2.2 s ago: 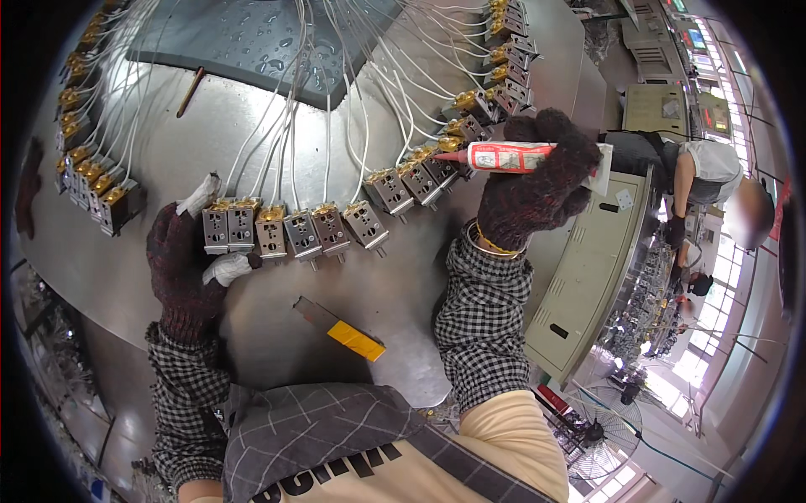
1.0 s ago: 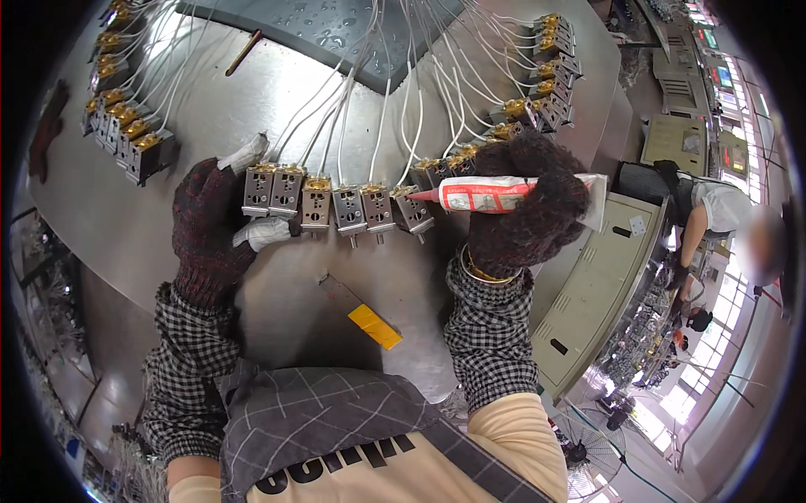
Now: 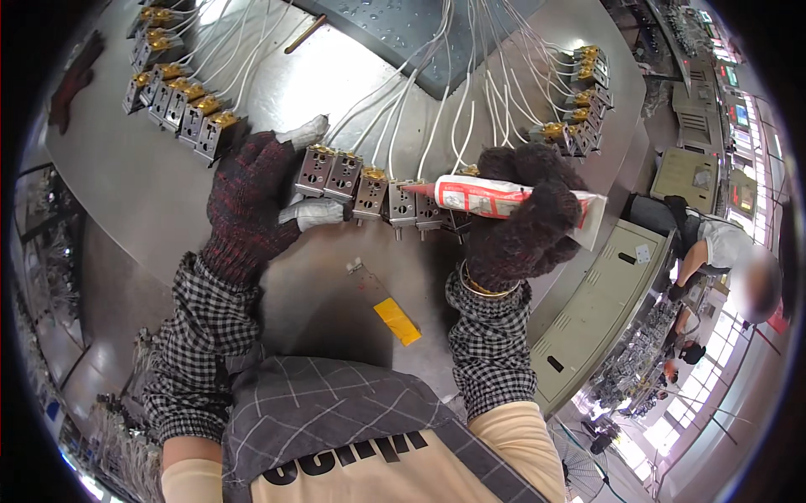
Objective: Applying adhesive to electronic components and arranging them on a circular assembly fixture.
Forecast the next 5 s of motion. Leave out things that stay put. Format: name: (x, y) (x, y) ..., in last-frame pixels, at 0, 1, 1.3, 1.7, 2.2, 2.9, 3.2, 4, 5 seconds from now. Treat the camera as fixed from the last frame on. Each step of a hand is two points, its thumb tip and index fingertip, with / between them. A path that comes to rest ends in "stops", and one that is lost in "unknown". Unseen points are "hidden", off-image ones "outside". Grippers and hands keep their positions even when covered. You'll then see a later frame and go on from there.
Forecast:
red and white adhesive tube: (504, 200) (472, 213) (458, 181) (449, 185) (421, 173) (67, 108) (73, 97) stops
bunch of wired metal components: (451, 218) (451, 218) (451, 218) (451, 218) (451, 218) (451, 218) (531, 132) (552, 320) (523, 340)
bunch of wired metal components: (170, 98) (170, 98) (170, 98) (170, 98) (170, 98) (170, 98) (170, 98) (228, 101) (337, 159)
left hand: (340, 214)/(310, 122) (336, 212)/(318, 130) (340, 209)/(321, 119) (341, 209)/(321, 118) (340, 211)/(318, 141) (74, 118)/(67, 110) outside outside outside
right hand: (561, 194)/(521, 158) (567, 237)/(536, 167) (519, 187)/(505, 138) (508, 197)/(496, 129) (441, 167)/(459, 129) (303, 170)/(319, 58) outside (655, 308)/(675, 281) (465, 308)/(489, 296)

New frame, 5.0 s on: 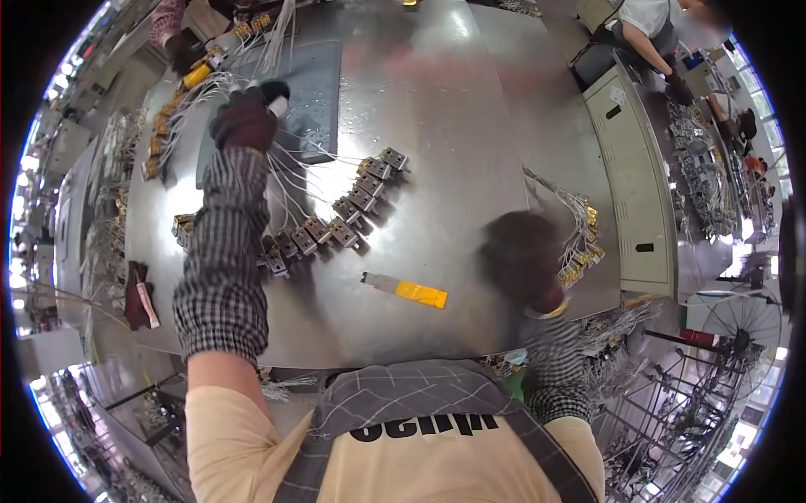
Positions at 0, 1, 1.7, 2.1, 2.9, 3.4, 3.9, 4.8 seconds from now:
metal blade with yellow handle: (404, 290) hidden (409, 196) (396, 207) (410, 227) (408, 208) (395, 230) (377, 253)
bunch of wired metal components: (309, 233) (267, 240) (258, 240) (259, 242) (271, 240) (266, 239) (264, 242) (270, 235)
left hand: (279, 103)/(255, 91) (416, 157)/(383, 155) (395, 137)/(382, 150) (397, 140)/(382, 154) (381, 213)/(336, 181) (379, 183)/(357, 178) (364, 171)/(360, 162) (364, 168)/(361, 165)
right hand: (481, 257)/(493, 234) (454, 203)/(463, 181) (421, 207)/(425, 193) (415, 220)/(417, 213) (421, 238)/(424, 219) (418, 228)/(423, 209) (411, 231)/(412, 216) (396, 256)/(397, 238)

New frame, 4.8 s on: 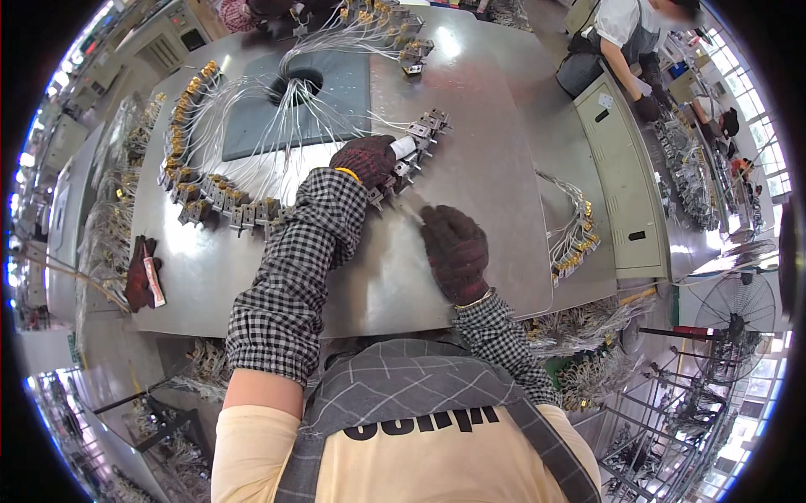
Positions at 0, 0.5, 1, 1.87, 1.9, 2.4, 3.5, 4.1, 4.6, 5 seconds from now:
metal blade with yellow handle: (417, 216) (426, 202) (440, 205) (443, 188) (443, 188) (433, 198) (404, 230) (429, 215) (438, 212) (433, 199)
bunch of wired metal components: (302, 207) (294, 210) (314, 204) (379, 182) (379, 182) (378, 185) (381, 172) (361, 185) (388, 171) (403, 169)
left hand: (398, 149)/(391, 150) (394, 152)/(387, 151) (384, 224)/(355, 176) (402, 155)/(400, 150) (403, 154)/(400, 149) (408, 161)/(401, 152) (401, 154)/(395, 146) (366, 226)/(338, 174) (392, 210)/(363, 177) (407, 159)/(389, 169)
right hand: (429, 226)/(431, 208) (443, 213)/(443, 194) (446, 216)/(451, 200) (446, 208)/(450, 191) (446, 207)/(450, 192) (439, 217)/(439, 201) (407, 241)/(405, 218) (430, 226)/(431, 201) (441, 227)/(444, 205) (433, 217)/(439, 192)

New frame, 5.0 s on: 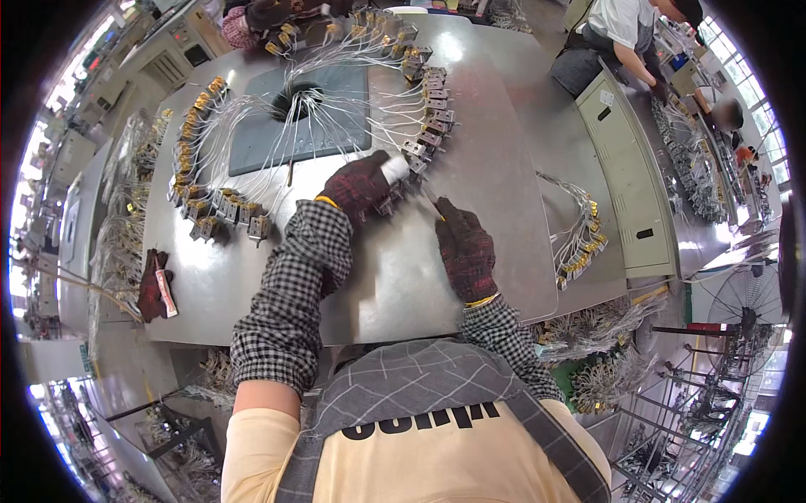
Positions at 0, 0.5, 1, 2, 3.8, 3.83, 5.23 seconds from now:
metal blade with yellow handle: (436, 207) (429, 211) (426, 212) (434, 226) (419, 226) stops
bunch of wired metal components: (405, 179) (406, 180) (405, 181) (396, 178) (417, 163) (418, 163) (418, 151)
left hand: (409, 169)/(392, 179) (402, 161)/(390, 165) (404, 161)/(389, 165) (383, 233)/(360, 174) (401, 168)/(393, 166) (402, 167)/(393, 166) (382, 195)/(361, 184)
right hand: (436, 225)/(441, 200) (436, 223)/(433, 207) (430, 226)/(430, 216) (443, 242)/(443, 223) (428, 240)/(427, 220) stops

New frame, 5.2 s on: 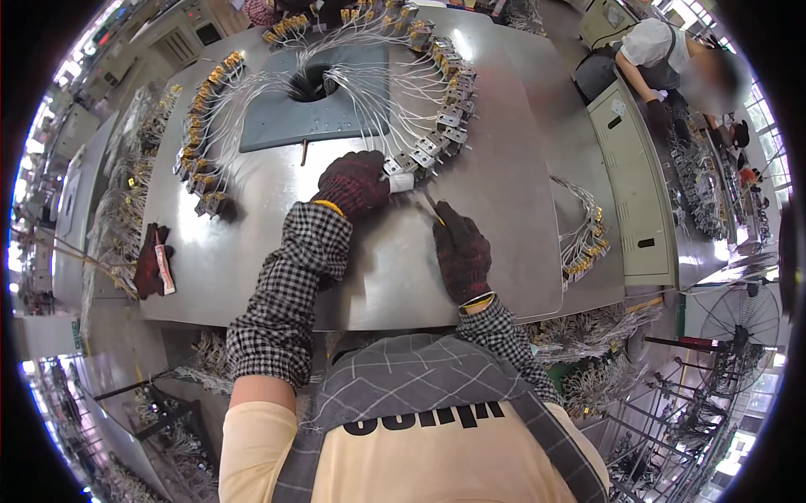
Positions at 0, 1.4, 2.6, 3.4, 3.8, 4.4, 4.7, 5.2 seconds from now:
red and white adhesive tube: (164, 268) (164, 268) (164, 268) (177, 279) (335, 80) (445, 17) (477, 51) (497, 53)
metal blade with yellow handle: (436, 211) (406, 224) (446, 239) stops
bunch of wired metal components: (435, 141) (445, 127) (432, 76) (450, 96) (469, 123) (446, 130) (417, 159) (407, 169)
left hand: (395, 181)/(374, 170) (397, 155)/(387, 170) (401, 169)/(394, 156) (387, 221)/(392, 211) (383, 206)/(377, 184) (334, 193)/(323, 181) (267, 221)/(269, 210) (231, 236)/(228, 225)
right hand: (440, 228)/(443, 206) (413, 242)/(411, 229) (416, 199)/(411, 183) (173, 261)/(171, 258) (320, 112)/(301, 107) (456, 6)/(441, 12) (497, 39)/(474, 41) (508, 32)/(493, 35)

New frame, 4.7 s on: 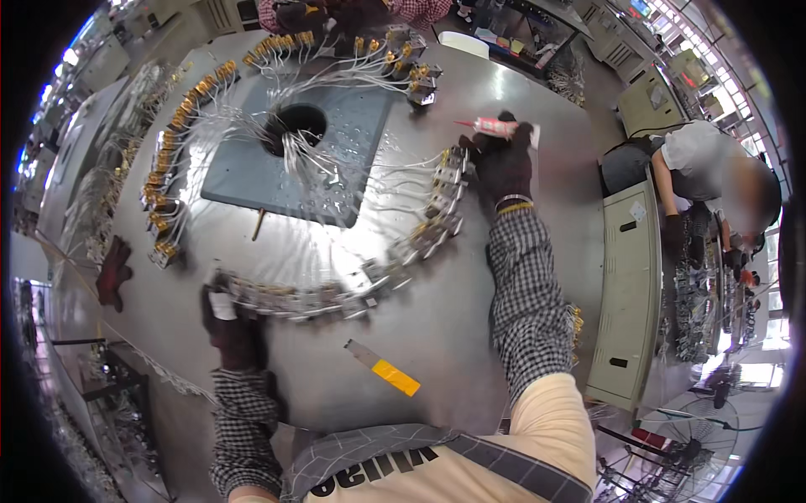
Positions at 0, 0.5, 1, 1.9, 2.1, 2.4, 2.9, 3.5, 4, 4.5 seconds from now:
red and white adhesive tube: (501, 130) (521, 148) (504, 154) (491, 168) (501, 168) (485, 174) (489, 191) (476, 202) (476, 223) (474, 230)
bunch of wired metal components: (378, 270) (357, 297) stops
left hand: (214, 289)/(222, 269) (182, 287)/(186, 267) (178, 290)/(180, 269) (179, 290)/(183, 269) (181, 290)/(185, 270) (181, 290)/(186, 270) (181, 289)/(185, 270) (181, 287)/(187, 269) (183, 284)/(190, 265) (182, 281)/(185, 263)
right hand: (530, 122)/(503, 116) (544, 124)/(525, 120) (522, 130)/(506, 123) (512, 147)/(493, 133) (512, 146)/(500, 136) (510, 161)/(488, 145) (523, 166)/(493, 157) (480, 186)/(480, 161) (460, 205)/(478, 187) (453, 219)/(483, 206)

